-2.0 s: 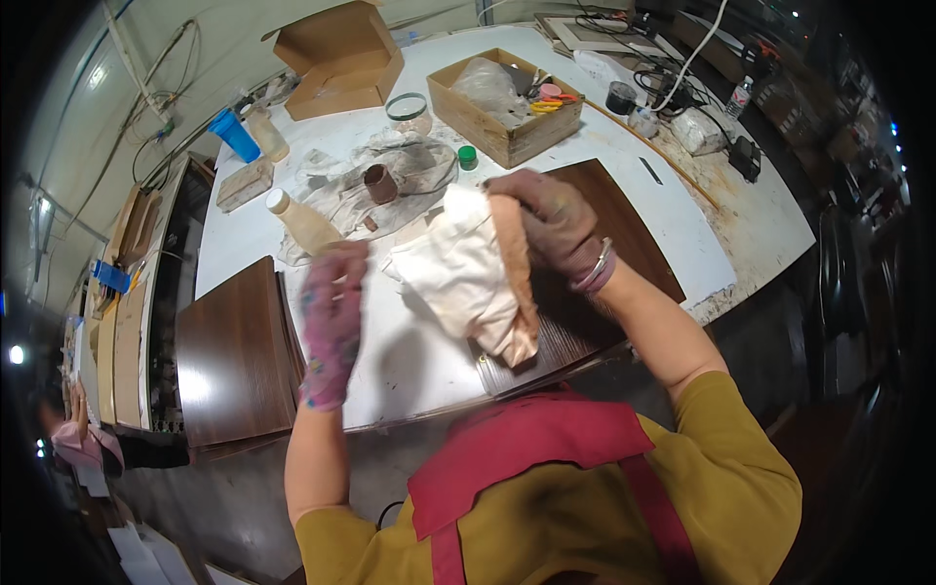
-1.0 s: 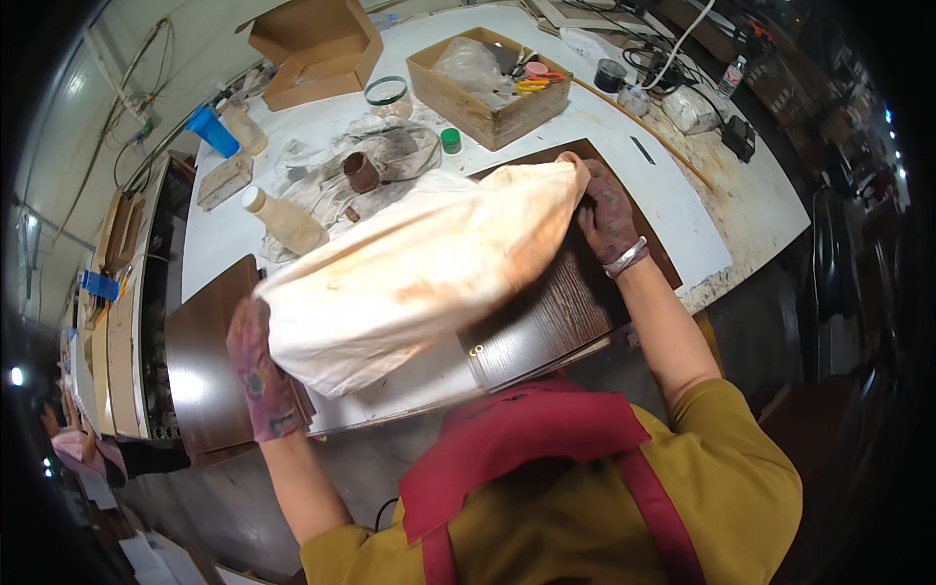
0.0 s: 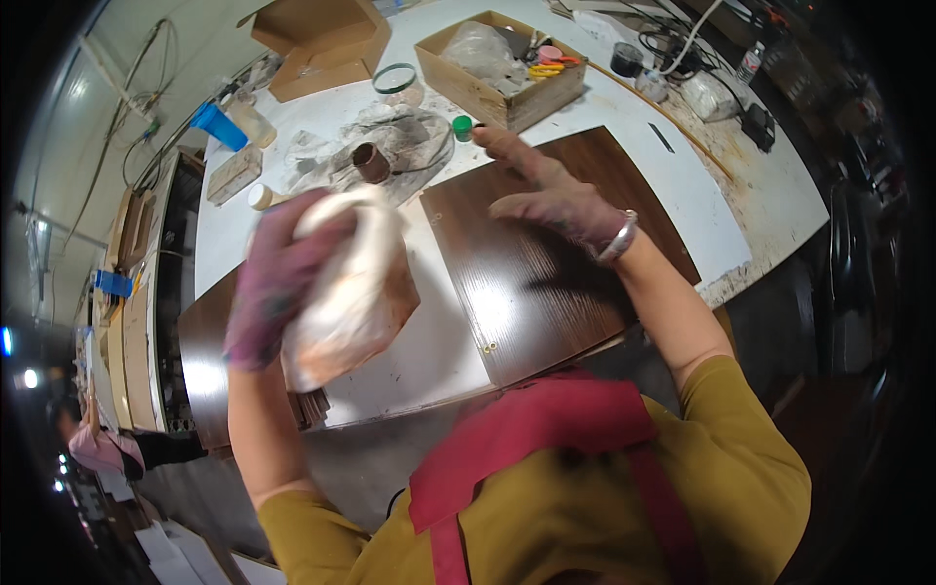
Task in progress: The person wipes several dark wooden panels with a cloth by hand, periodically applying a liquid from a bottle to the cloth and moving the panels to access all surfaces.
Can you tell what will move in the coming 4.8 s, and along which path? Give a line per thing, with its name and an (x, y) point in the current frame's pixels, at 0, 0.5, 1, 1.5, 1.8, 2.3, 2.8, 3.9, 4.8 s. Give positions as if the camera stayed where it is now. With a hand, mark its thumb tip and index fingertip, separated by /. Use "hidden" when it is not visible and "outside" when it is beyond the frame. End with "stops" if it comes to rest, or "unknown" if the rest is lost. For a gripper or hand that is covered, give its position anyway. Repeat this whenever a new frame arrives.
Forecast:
stained white cloth: (355, 290) (432, 300) (435, 354) (461, 319) (439, 293) (450, 292) (475, 275) (499, 277) (591, 255)
plastic bottle with white cap: (268, 200) (268, 200) (268, 200) (268, 200) (268, 200) (302, 227) (366, 245) (370, 197) (308, 212)
left hand: (342, 212)/(336, 210) (287, 216)/(316, 193) (368, 308)/(377, 297) (430, 314)/(416, 266) (405, 286)/(392, 257) (293, 212)/(277, 203) (401, 269)/(410, 237) (436, 211)/(444, 204) (304, 185)/(285, 183)
right hand: (492, 212)/(479, 135) (445, 310)/(425, 294) (409, 327)/(404, 295) (458, 287)/(440, 281) (460, 287)/(434, 256) (467, 283)/(455, 279) (485, 273)/(468, 235) (528, 256)/(519, 230) (642, 210)/(572, 205)

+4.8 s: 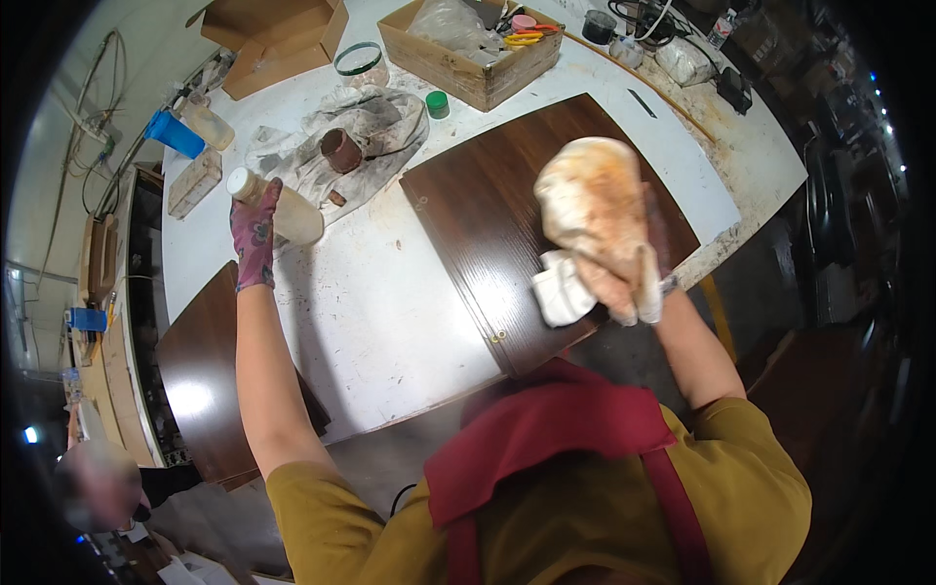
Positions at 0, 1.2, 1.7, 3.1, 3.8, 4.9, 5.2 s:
stained white cloth: (597, 227) (600, 125) (617, 139) (488, 254) (499, 303) (643, 226) (571, 237)
left hand: (272, 180)/(252, 181) (583, 291)/(582, 246) (584, 287)/(583, 246) (598, 326)/(605, 296) (595, 324)/(607, 300) (509, 325)/(508, 305) (459, 203)/(454, 178)
right hand: (647, 178)/(573, 176) (571, 114)/(566, 113) (577, 112)/(576, 116) (460, 286)/(454, 270) (487, 333)/(477, 319) (636, 209)/(585, 197) (529, 239)/(526, 228)

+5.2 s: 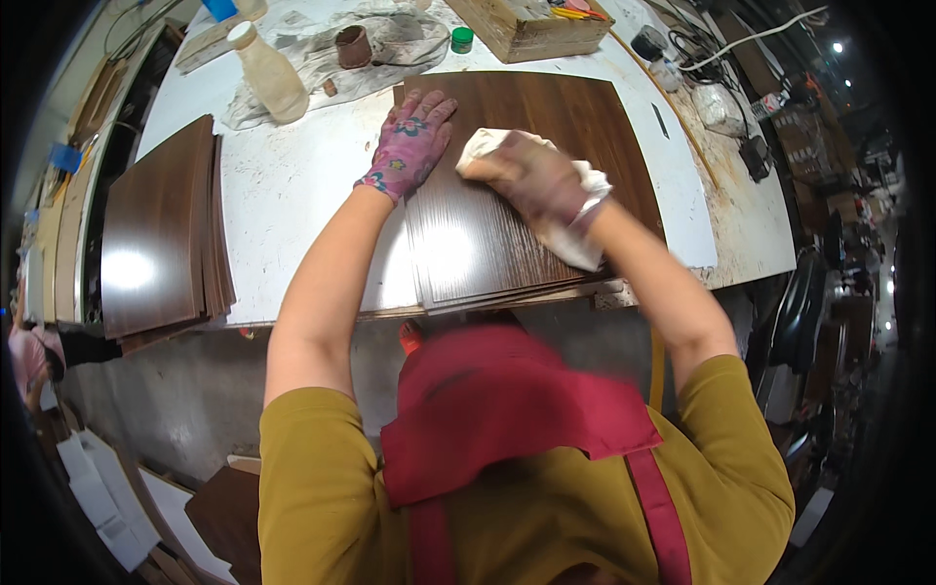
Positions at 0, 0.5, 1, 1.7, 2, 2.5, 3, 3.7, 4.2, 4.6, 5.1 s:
stained white cloth: (537, 190) (498, 292) (525, 353) (536, 207) (588, 197) (593, 260) (694, 321) (555, 170) (646, 206) (579, 190) (673, 190)
left hand: (438, 126)/(443, 101) (451, 128)/(453, 100) (452, 128)/(453, 100) (446, 130)/(452, 104) (449, 131)/(455, 105) (439, 130)/(449, 104) (443, 126)/(452, 101) (476, 94)/(465, 70) (477, 96)/(468, 71) (464, 101)/(457, 76) (457, 121)/(470, 103)
right hand: (492, 175)/(494, 167) (448, 286)/(472, 279) (485, 325)/(485, 312) (484, 186)/(478, 181) (554, 144)/(539, 128) (564, 229)/(557, 222) (718, 277)/(719, 268) (514, 160)/(511, 166) (650, 159)/(646, 156) (552, 163)/(547, 155) (658, 146)/(653, 135)

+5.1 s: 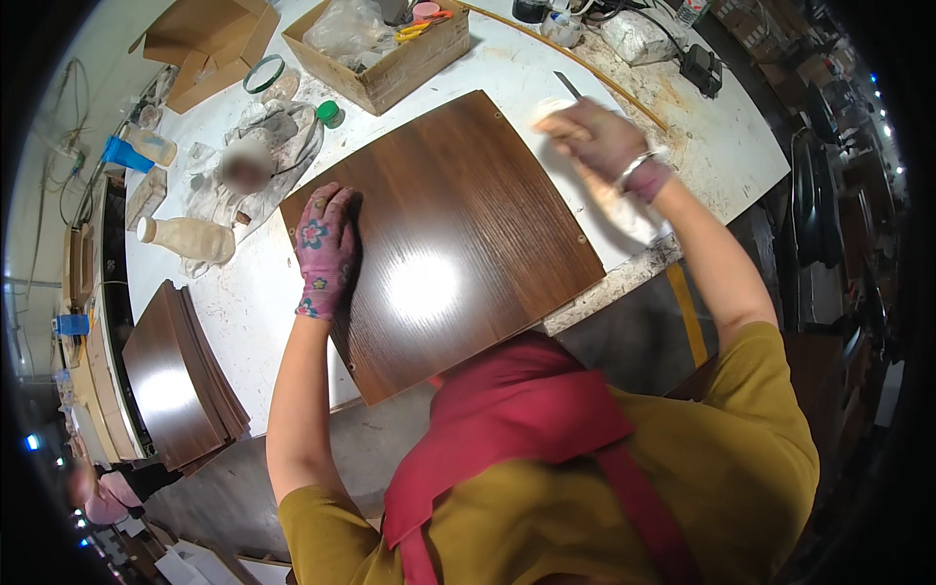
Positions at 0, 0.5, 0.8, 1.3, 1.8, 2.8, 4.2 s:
stained white cloth: (597, 173) (505, 215) (517, 293) (414, 290) (258, 381) (469, 361) (498, 270)
dark wooden panel: (439, 241) (435, 248) (427, 245) (406, 242) (406, 242) (406, 242) hidden
dark wooden panel: (173, 380) (173, 380) (173, 380) (176, 377) (198, 369) (277, 327) (417, 247)
left hand: (345, 211)/(350, 188) (365, 205)/(360, 180) (325, 197)/(323, 178) (168, 463)/(165, 452) (173, 452)/(166, 454) (252, 468)/(245, 452) (317, 274)/(307, 255)
right hand: (559, 132)/(552, 119) (471, 203)/(456, 210) (471, 303)/(464, 291) (369, 252)/(363, 248) (216, 367)/(232, 360) (380, 330)/(367, 282) (459, 285)/(463, 268)

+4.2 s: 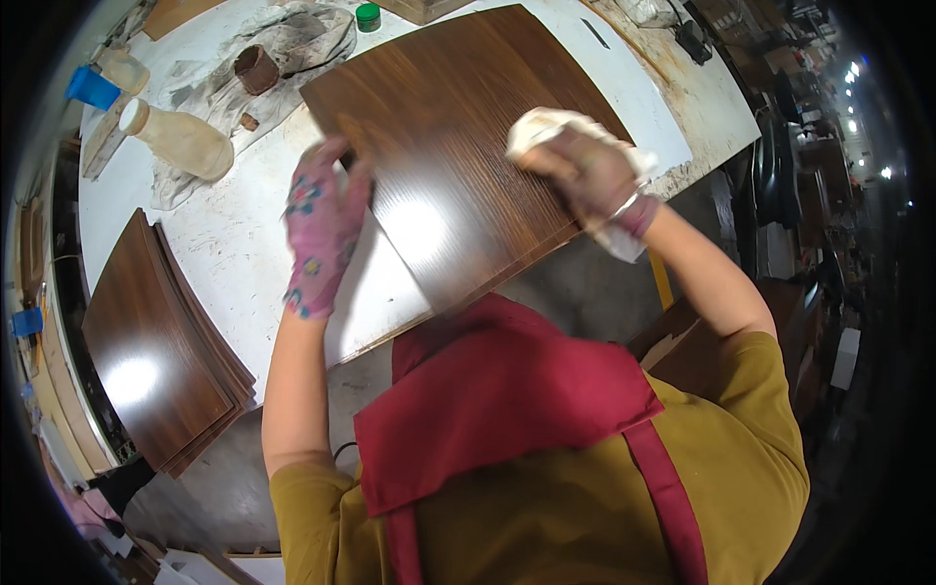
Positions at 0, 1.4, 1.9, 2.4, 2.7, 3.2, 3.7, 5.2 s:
stained white cloth: (578, 164) (510, 207) (527, 213) (597, 126) (568, 94) (548, 58) (540, 51) (467, 65)
left hand: (366, 169)/(350, 149) (414, 160)/(408, 117) (411, 160)/(410, 117) (412, 162)/(416, 119) (406, 171)/(411, 130) (408, 179)/(413, 137) (413, 179)/(421, 142) (468, 255)/(484, 231)
right hand: (538, 177)/(536, 163) (472, 267)/(477, 252) (490, 276)/(492, 261) (523, 99)/(523, 98) (518, 66)/(510, 71) (473, 37)/(477, 50) (493, 5)/(498, 19) (411, 66)/(410, 62)

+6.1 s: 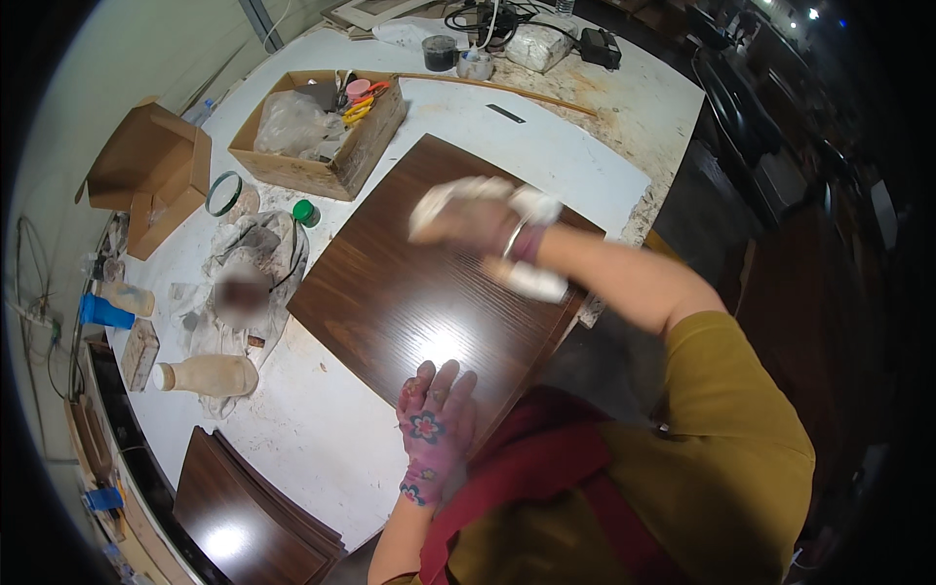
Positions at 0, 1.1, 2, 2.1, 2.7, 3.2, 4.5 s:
stained white cloth: (490, 227) (534, 272) (553, 295) (585, 257) (529, 315) (597, 259) (618, 255)
left hand: (463, 400)/(469, 378) (411, 307)/(395, 275) (398, 307)/(385, 275) (396, 305)/(381, 273) (362, 322)/(347, 292) (511, 283)/(504, 245) (512, 290)/(508, 251)
right hand: (423, 267)/(426, 267) (519, 290)/(502, 277) (557, 271)/(517, 261) (575, 230)/(537, 220) (506, 382)/(499, 372) (578, 270)/(572, 275) (592, 247)/(570, 233)

